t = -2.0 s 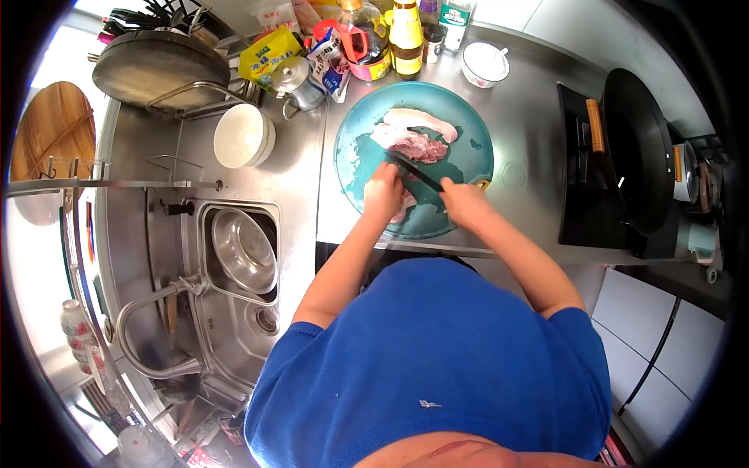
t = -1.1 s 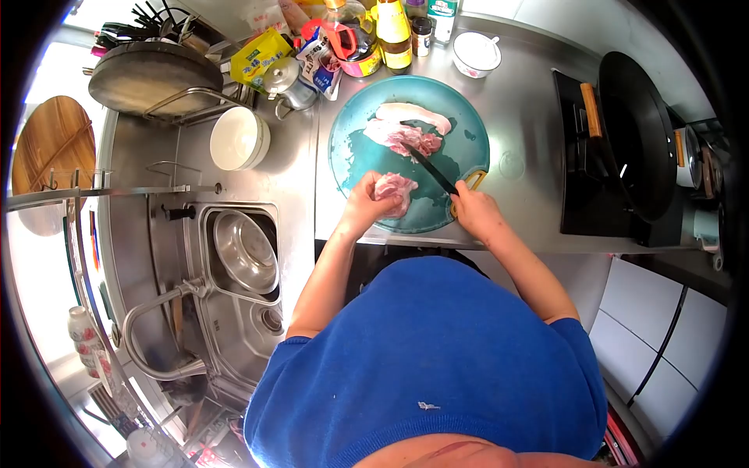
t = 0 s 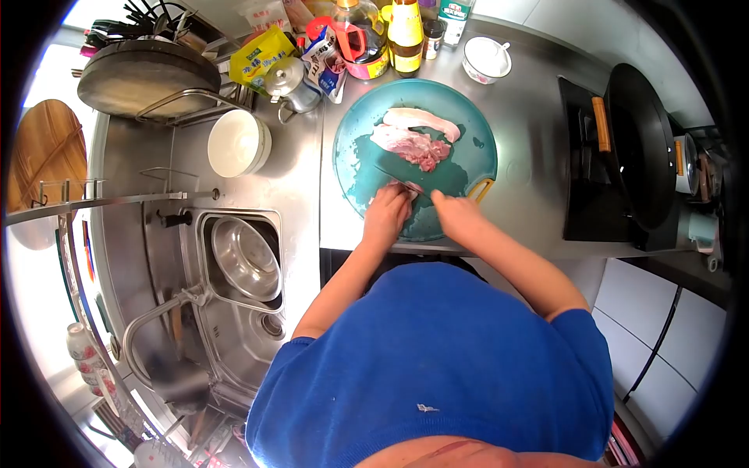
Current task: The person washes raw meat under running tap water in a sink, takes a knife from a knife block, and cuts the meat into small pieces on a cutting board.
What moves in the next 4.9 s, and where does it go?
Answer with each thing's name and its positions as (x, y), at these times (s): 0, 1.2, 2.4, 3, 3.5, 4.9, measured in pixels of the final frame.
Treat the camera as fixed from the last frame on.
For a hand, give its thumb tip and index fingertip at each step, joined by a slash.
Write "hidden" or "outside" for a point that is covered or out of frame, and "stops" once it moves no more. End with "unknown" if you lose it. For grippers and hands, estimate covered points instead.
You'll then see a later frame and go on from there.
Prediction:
black-bladed kitchen knife: (406, 184) (390, 182) (386, 182) (376, 176) (428, 184) (428, 181)
small chunk of raw pork: (401, 193) (397, 193) (398, 200) (389, 193) (399, 186) (388, 182)
left hand: (408, 204)/(408, 194) (400, 207)/(401, 196) (401, 211)/(400, 199) (399, 216)/(398, 201) (388, 209)/(401, 191) (387, 194)/(392, 179)
right hand: (444, 211)/(439, 202) (430, 209)/(426, 201) (423, 206)/(420, 197) (404, 203)/(404, 195) (453, 209)/(460, 206) (452, 207)/(460, 204)

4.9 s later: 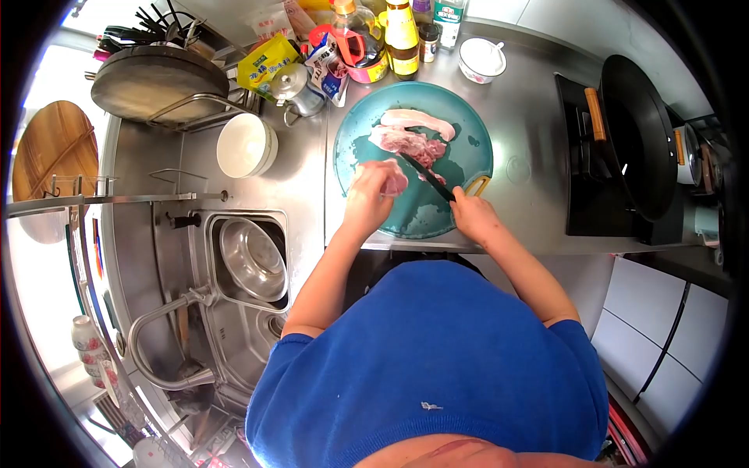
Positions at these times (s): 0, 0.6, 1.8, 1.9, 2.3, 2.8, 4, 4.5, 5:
black-bladed kitchen knife: (428, 178) (428, 178) (361, 169) (384, 179) (376, 177) (419, 188) (417, 181) (426, 196) (411, 193)
small chunk of raw pork: (389, 178) (393, 189) (385, 196) (388, 196) (387, 193) (385, 192) (379, 182) (394, 191) (395, 187)
left hand: (388, 190)/(392, 175) (394, 200)/(391, 184) (391, 198)/(389, 190) (390, 199)/(387, 190) (387, 197)/(384, 188) (387, 197)/(384, 188) (392, 202)/(390, 183) (402, 207)/(402, 194) (401, 202)/(400, 193)
right hand: (453, 203)/(460, 199) (452, 203)/(458, 199) (399, 193)/(396, 182) (426, 205)/(422, 193) (418, 197)/(412, 189) (457, 213)/(451, 203) (441, 204)/(449, 199) (452, 216)/(455, 210) (450, 217)/(446, 208)

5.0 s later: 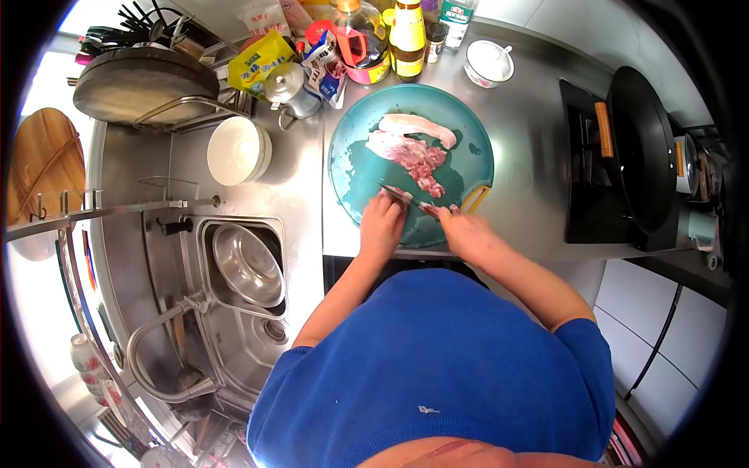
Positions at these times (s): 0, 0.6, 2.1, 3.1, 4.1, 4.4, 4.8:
black-bladed kitchen knife: (413, 204) (388, 186) (371, 191) (385, 197) (403, 198) (416, 221) (412, 214)
right hand: (454, 229)/(449, 220) (427, 213)/(424, 204) (416, 206)/(411, 199) (428, 223)/(423, 216) (434, 226)/(431, 218) (455, 249)/(449, 239) (437, 237)/(434, 224)

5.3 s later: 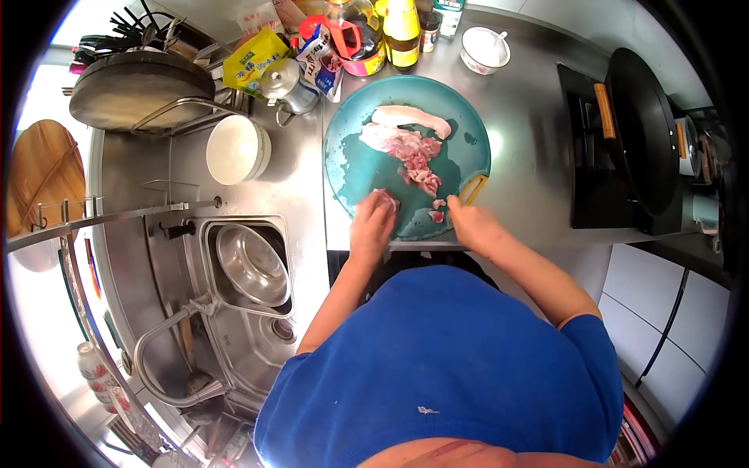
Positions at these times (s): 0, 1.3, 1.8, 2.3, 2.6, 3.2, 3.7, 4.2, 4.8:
black-bladed kitchen knife: (426, 193) (351, 188) (397, 198) (423, 187) (422, 211) (421, 207) (370, 183) (416, 195) (374, 179)
small chunk of raw pork: (387, 200) (368, 192) (381, 204) (384, 210) (366, 192) (395, 198) (386, 196) (390, 203) (389, 191)
left hand: (391, 213)/(389, 203) (390, 219)/(389, 210) (390, 220)/(389, 210) (385, 224)/(386, 206) (374, 198)/(365, 187) (404, 215)/(401, 198) (399, 211)/(397, 198) (393, 217)/(390, 204) (400, 210)/(402, 197)
right hand: (460, 220)/(457, 210) (396, 206)/(390, 198) (434, 213)/(432, 206) (444, 211)/(449, 203) (448, 232)/(452, 224) (458, 228)/(457, 221) (410, 206)/(407, 198) (446, 220)/(450, 211) (417, 205)/(414, 196)

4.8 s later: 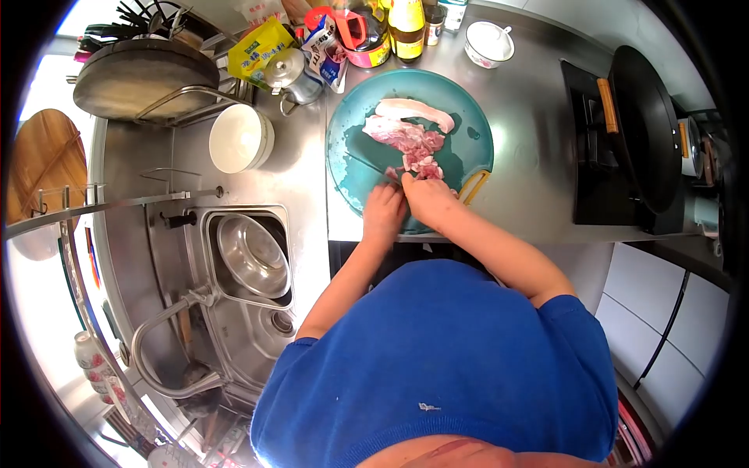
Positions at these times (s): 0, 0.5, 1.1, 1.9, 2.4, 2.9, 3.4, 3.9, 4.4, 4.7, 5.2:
black-bladed kitchen knife: (377, 170) (383, 173) (404, 171) (398, 192) (412, 166) (413, 168) (413, 168) (413, 182) (417, 171) (397, 194) (358, 176)
small chunk of raw pork: (392, 181) (394, 184) (380, 196) (378, 199) (377, 203) (375, 200) (375, 191) (385, 195) (373, 180) stops
left hand: (403, 201)/(405, 187) (403, 201)/(404, 192) (414, 194)/(418, 186) (396, 212)/(386, 194) (354, 204)/(371, 178) (377, 210)/(374, 183) (367, 198)/(364, 186) (387, 204)/(368, 185) (375, 183)/(368, 181) (372, 203)/(354, 192) (378, 195)/(369, 187)
right hand: (420, 196)/(417, 187) (422, 200)/(420, 191) (431, 191)/(433, 185) (440, 221)/(436, 213) (437, 191)/(443, 183) (440, 191)/(447, 183) (440, 191)/(447, 184) (442, 204)/(449, 197) (446, 199)/(454, 193) (430, 215)/(436, 208) (401, 195)/(398, 187)

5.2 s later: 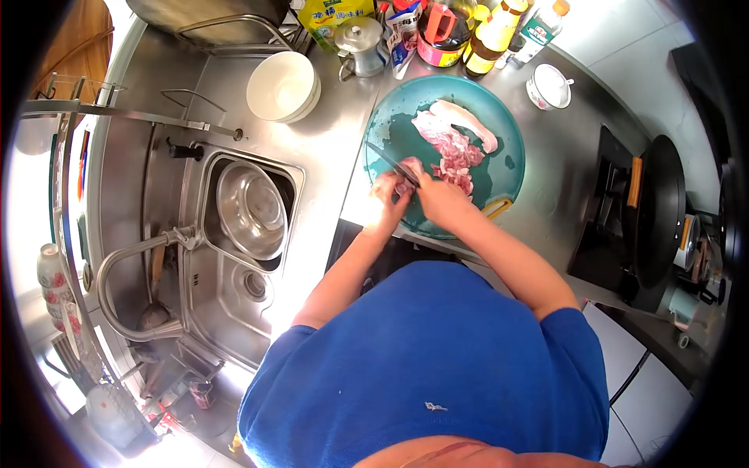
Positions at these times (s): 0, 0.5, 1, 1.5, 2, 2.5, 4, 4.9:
black-bladed kitchen knife: (394, 165) (385, 158) (446, 159) (439, 202) (444, 197) (432, 217) (441, 212) (445, 216)
small chunk of raw pork: (407, 177) (402, 175) (410, 204) (408, 210) (409, 197) (409, 200) (416, 194) (414, 195)
left hand: (407, 190)/(402, 179) (404, 191)/(402, 181) (414, 207)/(412, 190) (402, 210)/(396, 197) (411, 204)/(400, 193) (409, 214)/(407, 204) (417, 205)/(422, 196) (414, 207)/(420, 200)
right hand: (430, 197)/(430, 188) (416, 188)/(418, 179) (467, 196)/(474, 191) (466, 227)/(473, 223) (468, 227)/(476, 224) (459, 242)/(467, 238) (465, 236)/(473, 232) (473, 243)/(472, 235)

